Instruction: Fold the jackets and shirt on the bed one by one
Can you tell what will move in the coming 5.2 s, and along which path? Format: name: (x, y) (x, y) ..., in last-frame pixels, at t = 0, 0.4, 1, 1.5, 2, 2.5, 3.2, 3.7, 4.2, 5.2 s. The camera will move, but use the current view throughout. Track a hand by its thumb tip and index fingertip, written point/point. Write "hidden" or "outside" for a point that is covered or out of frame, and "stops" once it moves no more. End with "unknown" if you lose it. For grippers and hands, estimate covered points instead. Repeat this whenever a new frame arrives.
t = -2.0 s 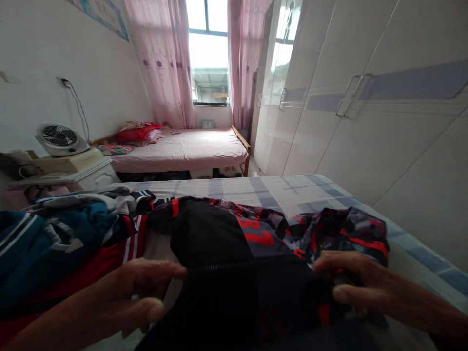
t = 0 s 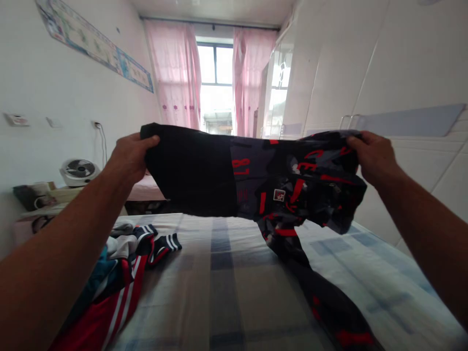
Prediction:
black jacket with red print: (252, 177) (252, 272) (252, 279) (251, 276) (250, 277) (256, 277) (258, 278) (256, 278) (255, 279) (253, 282)

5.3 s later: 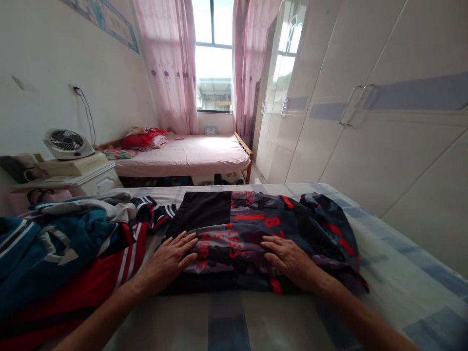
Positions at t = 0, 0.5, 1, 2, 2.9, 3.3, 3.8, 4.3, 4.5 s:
left hand: (196, 251)/(201, 239) (202, 198)/(202, 191) (201, 195)/(200, 191) (173, 231)/(179, 234) (207, 232)/(206, 221) (207, 232)/(206, 221) (205, 233)/(206, 221) (204, 233)/(204, 221) (209, 225)/(209, 221)
right hand: (267, 251)/(259, 240) (286, 193)/(282, 198) (278, 204)/(278, 204) (311, 229)/(308, 232) (285, 210)/(280, 211) (299, 184)/(295, 180) (307, 234)/(291, 229) (299, 224)/(291, 216) (299, 224)/(293, 215)

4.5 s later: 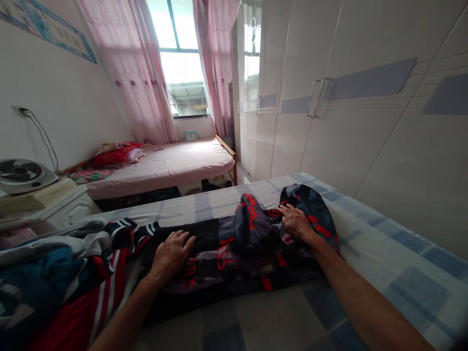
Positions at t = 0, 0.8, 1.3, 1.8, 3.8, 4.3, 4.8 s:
left hand: (195, 238)/(195, 233) (216, 250)/(217, 236) (224, 216)/(226, 221) (211, 263)/(217, 249) (212, 256)/(214, 241) unknown
right hand: (285, 218)/(278, 210) (283, 217)/(277, 210) (284, 217)/(277, 210) (271, 220)/(270, 219) (363, 181)/(347, 175) (297, 251)/(290, 248) (277, 251)/(275, 227)

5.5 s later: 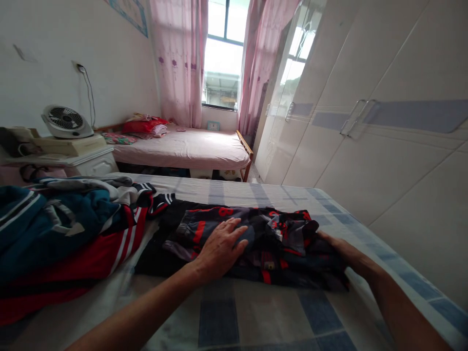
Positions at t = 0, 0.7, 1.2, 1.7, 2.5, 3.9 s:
black jacket with red print: (245, 244) (223, 238) (201, 233) (202, 238) (230, 254) (229, 254)
left hand: (243, 241)/(246, 227) (275, 245)/(275, 236) (201, 235)/(211, 229) (160, 266)/(168, 261) (194, 230)/(193, 216) unknown

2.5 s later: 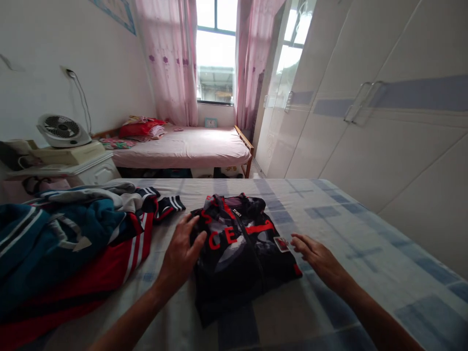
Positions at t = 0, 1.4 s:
right hand: (293, 238)/(288, 237) (261, 215)/(263, 212)

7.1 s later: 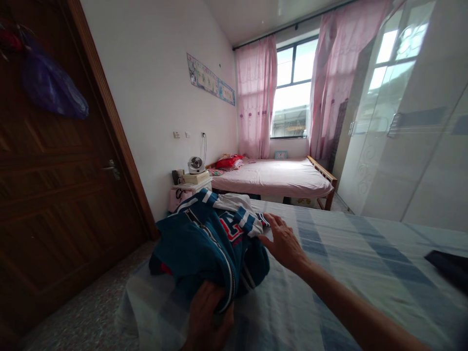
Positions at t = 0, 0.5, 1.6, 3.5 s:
teal varsity jacket with gray sleeves: (208, 249) (208, 249) (202, 252) (415, 274)
left hand: (224, 301)/(223, 289) (228, 314)/(230, 304) (235, 321)/(238, 318) (262, 190)/(256, 179)
right hand: (263, 236)/(262, 217) (265, 227)/(260, 227) (212, 236)/(217, 232) outside

